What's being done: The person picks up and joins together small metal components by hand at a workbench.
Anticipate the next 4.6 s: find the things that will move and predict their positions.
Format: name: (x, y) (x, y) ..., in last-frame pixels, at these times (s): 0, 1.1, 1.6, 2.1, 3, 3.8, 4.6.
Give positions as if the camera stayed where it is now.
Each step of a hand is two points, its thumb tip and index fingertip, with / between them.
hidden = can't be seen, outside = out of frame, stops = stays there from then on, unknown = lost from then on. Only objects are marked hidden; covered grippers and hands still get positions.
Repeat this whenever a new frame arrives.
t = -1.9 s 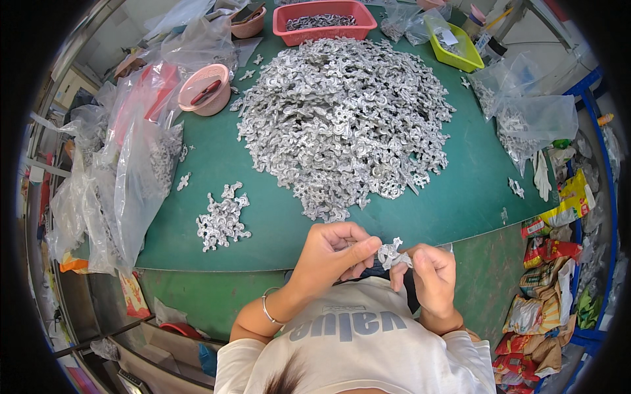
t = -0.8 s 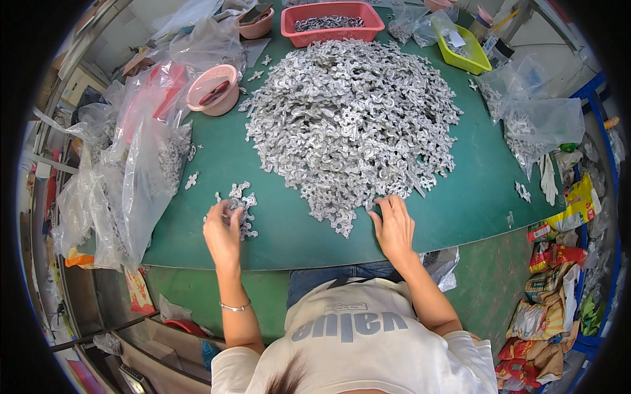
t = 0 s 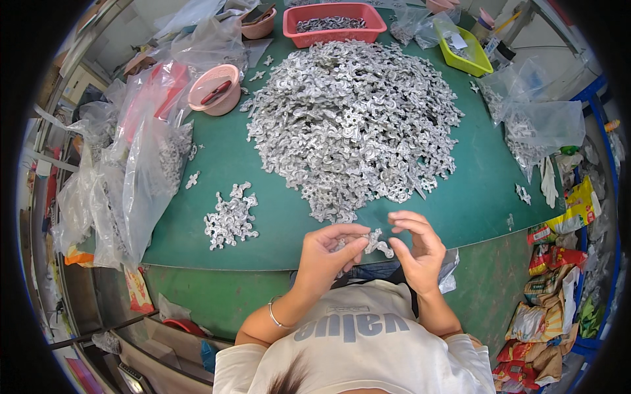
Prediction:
small bunch of silver metal components: (377, 244) (384, 253) (385, 256) (376, 251) (399, 243) (400, 224) (411, 242)
silver cross-shaped metal component: hidden hidden hidden hidden hidden (337, 229) (377, 248)
left hand: (366, 243)/(370, 233) (370, 239)/(367, 251) (371, 239)/(370, 253) (370, 235)/(378, 240) (346, 236)/(343, 218) (340, 234)/(341, 224) (357, 262)/(361, 247)
right hand: (392, 242)/(398, 226) (406, 254)/(401, 261) (408, 262)/(402, 267) (392, 261)/(389, 265) (393, 220)/(398, 239) (388, 217)/(384, 216) (394, 238)/(386, 237)

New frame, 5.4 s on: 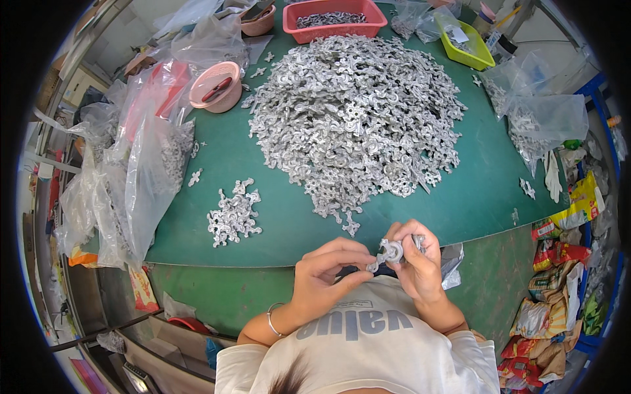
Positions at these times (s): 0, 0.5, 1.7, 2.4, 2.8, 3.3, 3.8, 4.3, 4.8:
small bunch of silver metal components: (418, 242) (422, 249) (432, 249) (433, 251) (437, 255) (436, 256) (425, 238) (423, 234) (421, 231)
silver cross-shaped metal component: (388, 252) (392, 265) (405, 269) (405, 269) (405, 270) (403, 272) (372, 245) (244, 220) hidden
silver cross-shaped metal component: (350, 226) (350, 226) (350, 226) (350, 226) (350, 226) (350, 226) (350, 226) (350, 226) (380, 228)
left hand: (366, 275)/(372, 258) (372, 294)/(372, 274) (386, 303)/(390, 287) (385, 300)/(390, 288) (383, 300)/(386, 287) (381, 300)/(386, 280) (352, 268)/(352, 252) (255, 222)/(244, 210) (359, 246)/(360, 224)
right hand: (408, 238)/(396, 240) (408, 246)/(401, 248) (422, 245)/(409, 251) (424, 248)/(410, 251) (426, 252)/(412, 254) (424, 255)/(411, 254) (412, 229)/(399, 226) (364, 216)/(368, 209) (404, 222)/(400, 228)

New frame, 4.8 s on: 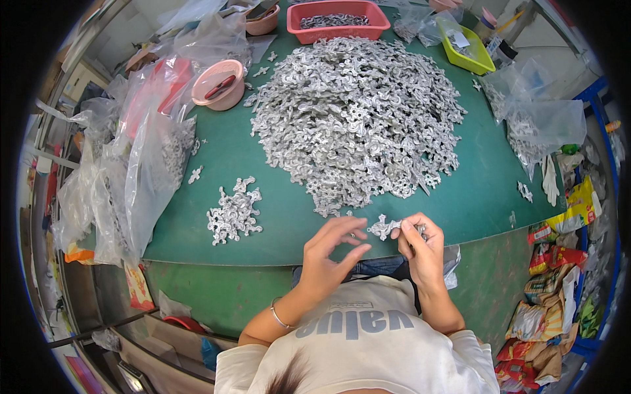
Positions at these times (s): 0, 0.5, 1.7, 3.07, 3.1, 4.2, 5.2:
small bunch of silver metal components: (422, 231) (427, 245) (420, 249) (403, 238) (405, 239) (390, 242) (401, 235)
silver cross-shaped metal component: (383, 228) (387, 244) (367, 237) (269, 210) stops
silver cross-shaped metal component: hidden hidden hidden (366, 232) (367, 233) (336, 234) hidden
left hand: (361, 245)/(362, 223) (368, 250)/(371, 238) (344, 232)/(349, 231) (353, 237)/(355, 227) (354, 238)/(357, 227) (321, 230)/(324, 222) (350, 240)/(354, 227)
right hand: (405, 222)/(401, 228) (409, 239)/(405, 236) (401, 242)/(395, 245) (381, 235)/(380, 230) (382, 236)/(381, 232) (369, 242)/(371, 233) (383, 227)/(380, 227)

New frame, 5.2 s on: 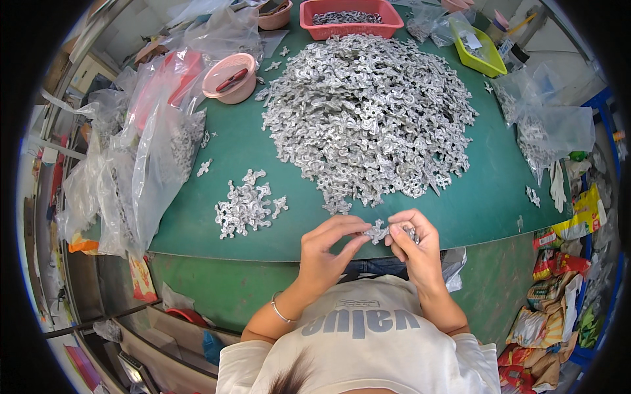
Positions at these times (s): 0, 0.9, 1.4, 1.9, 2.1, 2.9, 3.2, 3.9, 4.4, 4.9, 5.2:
small bunch of silver metal components: (411, 234) (420, 246) (379, 229) (396, 224) (411, 230) (421, 255) (419, 252) (372, 225) (374, 222) (398, 226) (398, 227)
silver cross-shaped metal component: (377, 232) (382, 243) (245, 209) hidden hidden hidden hidden hidden hidden hidden hidden
silver cross-shaped metal component: hidden hidden hidden (371, 212) (372, 225) (377, 244) (377, 246) (241, 211) hidden hidden hidden
silver cross-shaped metal component: hidden hidden hidden hidden hidden (340, 212) (340, 212) (340, 212) (354, 219) (378, 227) (380, 225)
left hand: (360, 238)/(365, 225) (364, 234)/(368, 243) (257, 209)/(254, 213) (307, 219)/(307, 209) (353, 237)/(353, 217) (359, 250)/(364, 237) (360, 246)/(365, 239) (256, 207)/(254, 211) (328, 225)/(323, 207) (364, 240)/(362, 217) (371, 229)/(370, 219)
right hand: (394, 226)/(391, 226) (403, 238)/(400, 244) (364, 226)/(368, 216) (382, 215)/(386, 217) (393, 222)/(390, 229) (398, 247)/(398, 243) (401, 242)/(399, 249) (361, 220)/(365, 206) (363, 216)/(365, 215) (390, 224)/(390, 214) (389, 228)/(390, 216)

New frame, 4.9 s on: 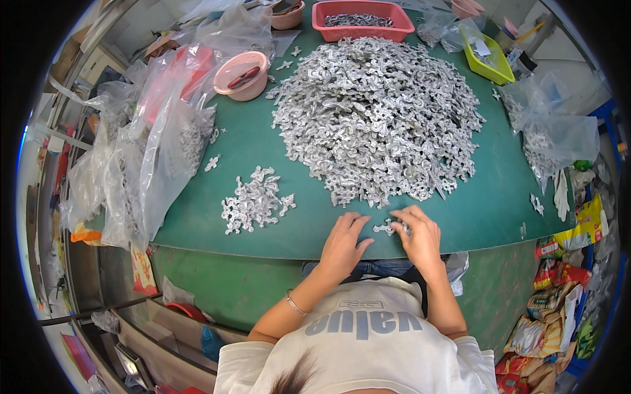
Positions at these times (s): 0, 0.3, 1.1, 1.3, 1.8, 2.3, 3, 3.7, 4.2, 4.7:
small bunch of silver metal components: (404, 229) (404, 229) (434, 250) (436, 253) (437, 256) (438, 254) (436, 253) (433, 249) hidden hidden
silver cross-shaped metal component: (385, 228) (387, 226) (406, 240) (407, 244) (410, 251) (409, 253) (408, 259) (405, 255) (409, 260) (408, 263)
left hand: (369, 241)/(369, 218) (377, 230)/(377, 220) (379, 249)/(382, 248) (379, 255)/(384, 253) (383, 269)/(386, 260) (383, 269)/(385, 262) (380, 264)/(382, 267) (370, 249)/(379, 274) (380, 262)/(384, 286) unknown
right hand: (395, 226)/(396, 216) (395, 230)/(396, 218) (412, 241)/(412, 231) (413, 244)/(412, 233) (416, 251)/(415, 237) (417, 249)/(416, 240) (418, 248)/(418, 249) (419, 240)/(418, 251) stops

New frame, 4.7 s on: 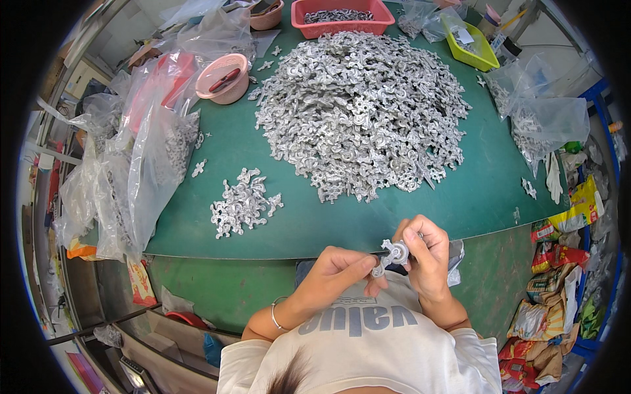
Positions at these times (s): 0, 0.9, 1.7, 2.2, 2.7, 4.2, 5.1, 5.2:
small bunch of silver metal components: hidden (432, 246) (430, 248) (430, 248) (425, 245) (402, 225) (417, 238) (414, 242)
silver cross-shaped metal component: hidden hidden hidden hidden hidden (378, 219) (384, 236) (379, 240)
right hand: (406, 230)/(404, 244) (408, 238)/(406, 240) (410, 244)/(400, 239) (411, 245)/(398, 242) (411, 242)/(397, 243) (391, 221)/(390, 214) (392, 240)/(390, 227) (389, 243)/(385, 231)

